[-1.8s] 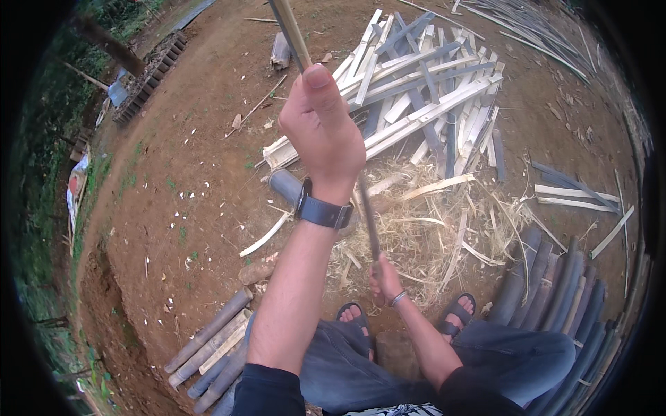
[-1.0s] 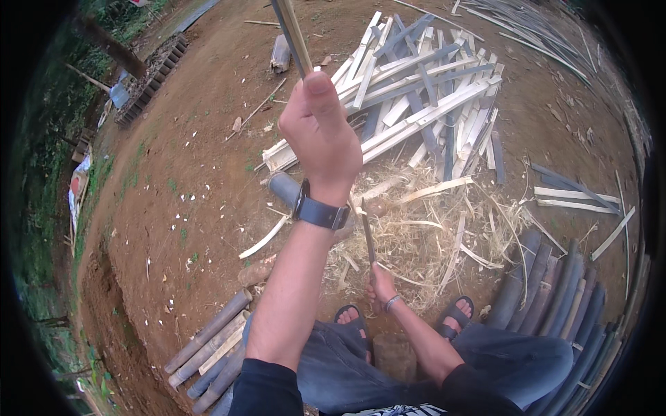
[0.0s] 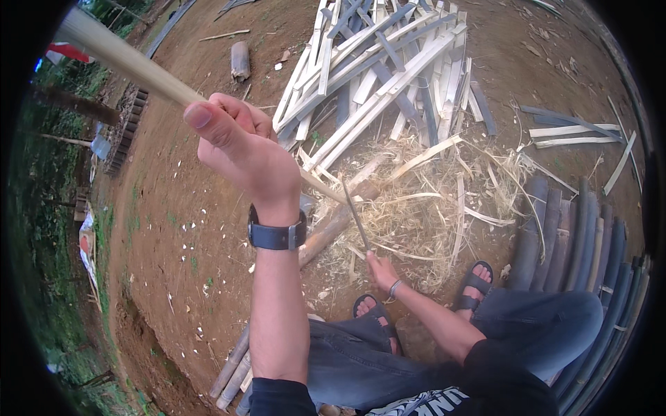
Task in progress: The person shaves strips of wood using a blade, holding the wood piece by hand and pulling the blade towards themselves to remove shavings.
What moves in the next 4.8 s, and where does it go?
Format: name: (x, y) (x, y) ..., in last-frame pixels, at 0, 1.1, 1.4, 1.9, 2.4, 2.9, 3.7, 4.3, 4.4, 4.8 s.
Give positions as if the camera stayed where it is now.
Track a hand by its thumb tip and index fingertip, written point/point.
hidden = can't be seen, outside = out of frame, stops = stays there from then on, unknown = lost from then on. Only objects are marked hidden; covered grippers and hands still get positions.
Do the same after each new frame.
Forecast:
long bamboo strip: (189, 99) (163, 138) (156, 134) (160, 132) (165, 143) (160, 141) (166, 144) (173, 159) (182, 157) (168, 263)
machete: (360, 227) (361, 215) (364, 205) (360, 237) (361, 201) (401, 173) (372, 179) (383, 192) (355, 224) (383, 205)
left hand: (183, 120)/(240, 136) (158, 155)/(218, 159) (158, 160)/(218, 160) (148, 151)/(213, 152) (159, 159)/(221, 161) (153, 156)/(214, 162) (156, 167)/(220, 165) (159, 180)/(221, 172) (166, 180)/(227, 169) (150, 277)/(189, 247)
right hand: (369, 251)/(370, 271) (379, 241)/(371, 266) (381, 237)/(372, 262) (372, 261)/(376, 284) (383, 238)/(373, 266) (397, 215)/(380, 247) (394, 206)/(380, 239) (387, 228)/(374, 257) (367, 253)/(367, 276) (397, 246)/(406, 243)

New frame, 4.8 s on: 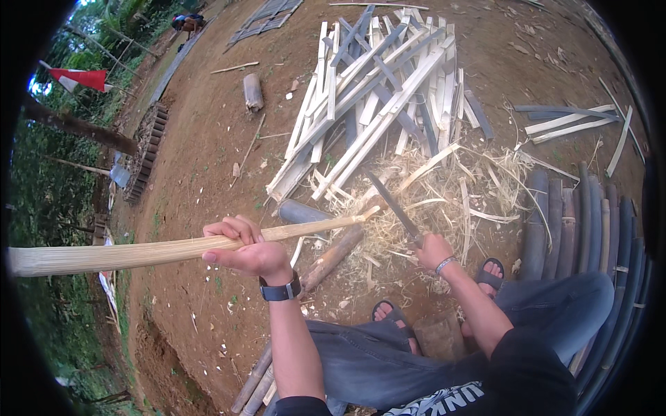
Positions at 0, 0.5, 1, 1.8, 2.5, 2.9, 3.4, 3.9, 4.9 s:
long bamboo strip: (213, 245) (206, 200) (222, 172) (240, 170) (243, 174) (242, 176) (239, 174) (229, 174) (248, 184)
machete: (399, 211) (394, 241) (375, 206) (388, 194) (380, 228) (385, 221) (393, 176) (369, 229) (366, 236)
left hand: (198, 255)/(231, 235) (195, 209)/(230, 198) (221, 187)/(256, 180) (241, 181)/(270, 177) (238, 182)/(268, 175) (241, 186)/(270, 184) (237, 182)/(267, 180) (226, 182)/(258, 181) (243, 189)/(272, 187)
right hand: (413, 247)/(422, 246) (408, 261)/(422, 264) (392, 241)/(386, 261) (404, 231)/(389, 253) (394, 251)/(391, 272) (398, 248)/(394, 269) (405, 217)/(402, 238) (390, 259)/(389, 278) (376, 264)/(378, 284)

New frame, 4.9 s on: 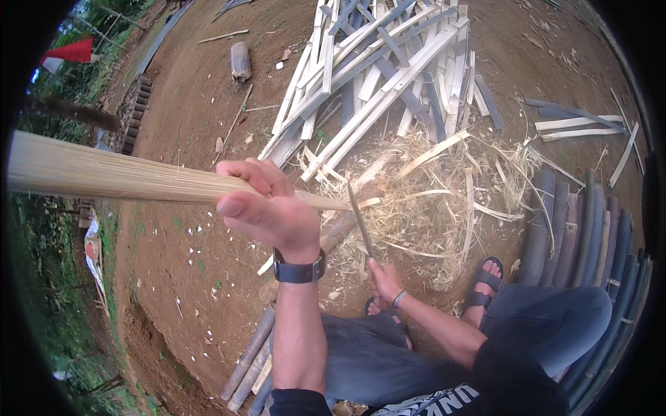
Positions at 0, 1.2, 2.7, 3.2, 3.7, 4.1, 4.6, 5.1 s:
long bamboo strip: (221, 188) (241, 253) (230, 247) (244, 240) (242, 237) (240, 241) (226, 238) (230, 230)
machete: (362, 227) (355, 226) (342, 236) (341, 238) (341, 239) (356, 232) (380, 192) (360, 229)
left hand: (211, 204)/(256, 188) (165, 296)/(204, 263) (156, 287)/(198, 255) (159, 282)/(202, 253) (156, 276)/(199, 248) (157, 276)/(201, 246) (157, 266)/(203, 239) (185, 251)/(233, 223)
right hand: (373, 259)/(373, 280) (362, 246)/(370, 265) (354, 263)/(365, 284) (354, 272)/(367, 291) (358, 286)/(365, 288) (355, 282)/(363, 284) (362, 253)/(375, 263) (365, 270)/(374, 276)

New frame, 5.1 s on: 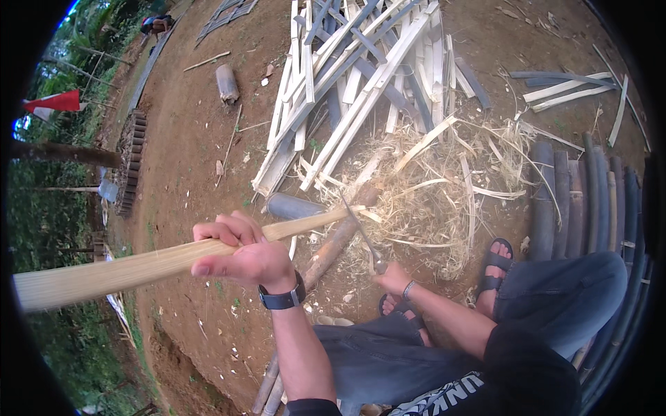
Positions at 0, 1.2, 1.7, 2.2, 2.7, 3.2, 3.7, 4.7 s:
long bamboo strip: (224, 248) (224, 254) (228, 257) (204, 240) (205, 242) (233, 179) (268, 139) (202, 271)
machete: (362, 231) (365, 221) (401, 199) (345, 202) (378, 204) hidden hidden (361, 225)
left hand: (187, 269)/(228, 241) (188, 272)/(224, 249) (174, 283)/(211, 258) (169, 254)/(207, 236) (180, 259)/(221, 236) (240, 205)/(239, 177) (274, 149)/(254, 146) (174, 289)/(210, 260)
right hand: (372, 270)/(382, 274) (375, 273)/(385, 275) (423, 236)/(433, 236) (378, 240)/(376, 259) (399, 239)/(391, 264) (381, 230)/(383, 251) (369, 233)/(374, 251) (377, 250)/(384, 271)

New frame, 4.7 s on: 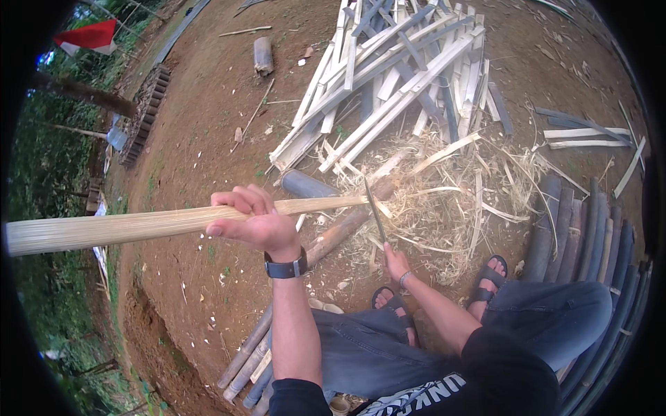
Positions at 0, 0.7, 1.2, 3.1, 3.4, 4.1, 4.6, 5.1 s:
long bamboo strip: (234, 215) (270, 217) (279, 210) (283, 201) (281, 203) (263, 200) (254, 207) (251, 209)
machete: (376, 216) (364, 221) (359, 228) (378, 213) (376, 214) (378, 211) (378, 220) (363, 236)
left hand: (201, 227)/(242, 208) (209, 244)/(249, 219) (210, 233)/(249, 212) (221, 216)/(258, 199) (223, 221)/(260, 203) (205, 211)/(243, 199) (173, 228)/(213, 214) (171, 229)/(209, 217)
right hand: (386, 243)/(387, 265) (378, 242)/(382, 268) (375, 247)/(378, 274) (380, 240)/(383, 266) (378, 244)/(379, 268) (382, 236)/(384, 263) (371, 245)/(371, 270) (367, 249)/(368, 273)

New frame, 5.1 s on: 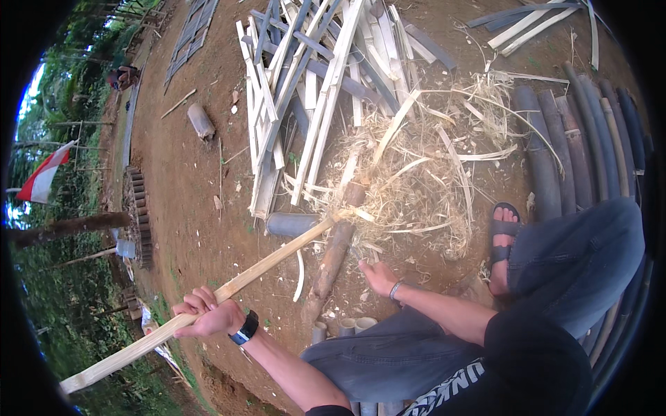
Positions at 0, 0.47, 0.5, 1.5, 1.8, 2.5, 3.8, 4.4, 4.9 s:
long bamboo strip: (222, 294) (221, 296) (221, 295) (221, 299) (228, 320) (216, 296) (211, 286) stops
machete: (351, 251) (344, 246) (358, 236) (356, 224) (333, 252) (326, 243) (281, 261) (342, 233) (332, 239)
left hand: (172, 339)/(194, 317) (171, 339)/(192, 317) (170, 338)/(192, 317) (177, 344)/(198, 320) (191, 364)/(208, 338) (167, 330)/(188, 314) (162, 319)/(184, 304) stops
right hand: (359, 262)/(374, 281) (359, 263)/(378, 280) (359, 260)/(377, 278) (371, 242)/(385, 265) (353, 277)/(376, 290) (359, 256)/(380, 273) (326, 284)/(352, 297) (354, 259)/(375, 276) (359, 258)/(378, 276)

